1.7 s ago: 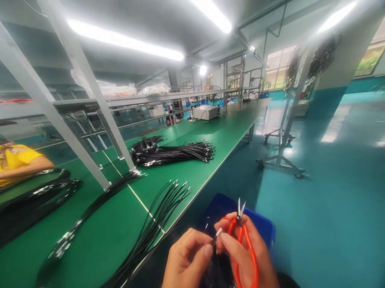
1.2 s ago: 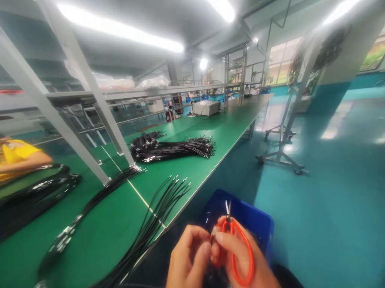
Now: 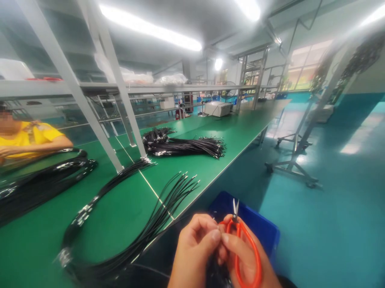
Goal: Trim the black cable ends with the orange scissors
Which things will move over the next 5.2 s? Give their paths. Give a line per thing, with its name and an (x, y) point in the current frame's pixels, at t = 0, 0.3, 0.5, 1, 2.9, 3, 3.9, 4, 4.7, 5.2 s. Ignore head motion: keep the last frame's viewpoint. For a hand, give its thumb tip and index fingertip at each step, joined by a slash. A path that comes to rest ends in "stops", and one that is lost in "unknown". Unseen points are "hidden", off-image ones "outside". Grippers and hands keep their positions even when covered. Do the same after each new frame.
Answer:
orange-handled scissors: (239, 229) (240, 227) (237, 226) (239, 226) hidden hidden hidden (241, 238) (238, 231) (251, 231)
black cable: (219, 234) (213, 231) (217, 232) (215, 234) (207, 224) (205, 223) (210, 223) (214, 226) (217, 231) (222, 232)
left hand: (247, 230)/(242, 235) (234, 225)/(234, 225) (235, 230)/(243, 226) (240, 238)/(244, 246) (235, 230)/(235, 235) (232, 229)/(234, 232) (235, 228)/(238, 233) (237, 231)/(240, 238) (239, 235)/(239, 245) (242, 235)/(246, 245)

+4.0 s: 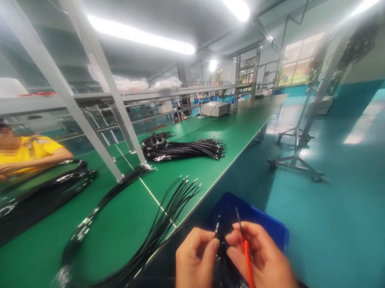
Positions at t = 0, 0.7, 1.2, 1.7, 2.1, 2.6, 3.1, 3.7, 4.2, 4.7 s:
orange-handled scissors: (245, 246) (242, 239) (256, 238) (275, 226) (272, 226) (252, 229) (243, 236) (241, 238) (240, 236) (240, 234)
black cable: (217, 234) (220, 240) (226, 240) hidden hidden hidden hidden hidden hidden hidden
black cable: hidden hidden hidden hidden (236, 226) (229, 239) (223, 245) (217, 243) (218, 238) (216, 239)
left hand: (242, 238)/(245, 245) (244, 242)/(245, 253) (246, 242)/(251, 253) (213, 225)/(219, 224) (254, 229)/(257, 233) (257, 245)/(253, 251) (252, 244)/(251, 250) (245, 235)/(247, 242) (246, 237)/(241, 243) (237, 234)/(238, 230)
right hand: (251, 244)/(258, 231) (249, 237)/(256, 226) (267, 231)/(269, 223) (282, 212)/(285, 209) (276, 219)/(281, 214) (259, 227)/(266, 219) (256, 238)/(257, 231) (254, 241)/(256, 237) (252, 238)/(254, 235) (252, 235)/(252, 229)

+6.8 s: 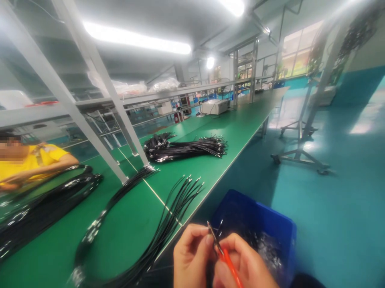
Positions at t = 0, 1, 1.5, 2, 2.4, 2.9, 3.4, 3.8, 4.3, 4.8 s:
orange-handled scissors: hidden hidden hidden (256, 242) (251, 237) (251, 240) (252, 259) (246, 261) (248, 271) (277, 233)
black cable: (211, 232) (215, 230) (218, 227) (227, 234) (232, 244) (229, 242) (221, 237) (219, 239) (219, 239) hidden
left hand: (238, 234)/(236, 236) (242, 233)/(241, 238) (243, 231)/(245, 235) (248, 236)/(254, 242) (254, 244)/(258, 255) (252, 243)/(256, 255) (247, 239)/(245, 247) (243, 241)/(241, 247) (244, 242)/(240, 247) (218, 228)/(223, 225)

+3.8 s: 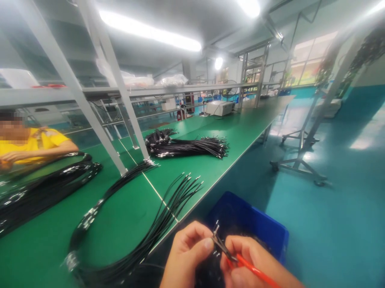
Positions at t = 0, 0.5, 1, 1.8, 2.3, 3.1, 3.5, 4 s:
orange-handled scissors: (241, 259) (241, 269) (274, 235) (262, 224) (253, 229) (245, 241) (244, 234) (246, 232)
black cable: hidden hidden hidden (237, 231) (231, 239) (226, 238) (227, 237) (226, 235)
left hand: (240, 240)/(237, 245) (240, 241)/(235, 245) (214, 225)/(218, 223) (260, 236)/(259, 246) (264, 251)/(250, 253) (252, 238)/(248, 247) (254, 236)/(250, 241) (254, 236)/(247, 239)
right hand: (255, 279)/(248, 266) outside/(256, 272) (273, 229)/(276, 223) (267, 223)/(276, 215) (260, 228)/(267, 223) (250, 235)/(258, 236) (254, 235)/(255, 231) (255, 235)/(257, 229)

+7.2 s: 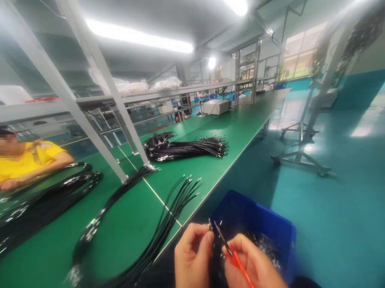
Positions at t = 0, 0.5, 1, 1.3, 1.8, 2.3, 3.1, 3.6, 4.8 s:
orange-handled scissors: hidden (231, 254) (243, 243) (235, 234) (249, 264) (244, 255) (264, 245) (262, 233) (245, 225)
black cable: (211, 228) (216, 230) (219, 230) (222, 234) (215, 234) (218, 241) hidden hidden hidden
black cable: hidden hidden hidden hidden hidden hidden hidden (164, 210) (227, 234)
left hand: (239, 232)/(240, 237) (240, 235)/(243, 241) (242, 234)/(246, 241) (247, 240)/(255, 246) (241, 234)/(241, 242) (245, 243)/(242, 251) (217, 233)/(221, 225) (190, 219)/(192, 219) (257, 231)/(252, 241)

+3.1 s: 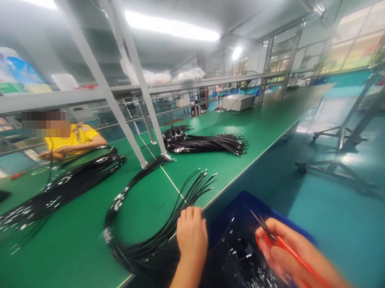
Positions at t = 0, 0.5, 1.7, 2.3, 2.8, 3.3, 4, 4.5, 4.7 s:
orange-handled scissors: (279, 244) (277, 232) (261, 221) (258, 221) (257, 219) (251, 214) stops
black cable: hidden (181, 193) (242, 225) (241, 220) (234, 217) (238, 214) (229, 213) (230, 213) (230, 217)
left hand: (228, 223)/(232, 217) (203, 205)/(206, 206) (273, 229)/(266, 238) (267, 221)/(263, 228) (258, 217)/(256, 222) (260, 220)/(271, 226) (238, 212)/(241, 214) (240, 215)/(242, 216) (257, 227)/(255, 234)
right hand: (294, 244)/(285, 240) (283, 227)/(283, 225) (272, 220)/(275, 218) (272, 220)/(272, 218) (268, 217)/(269, 218) (265, 213)/(268, 216) (260, 214)/(261, 214) (261, 214)/(264, 215) (265, 213)/(266, 215)

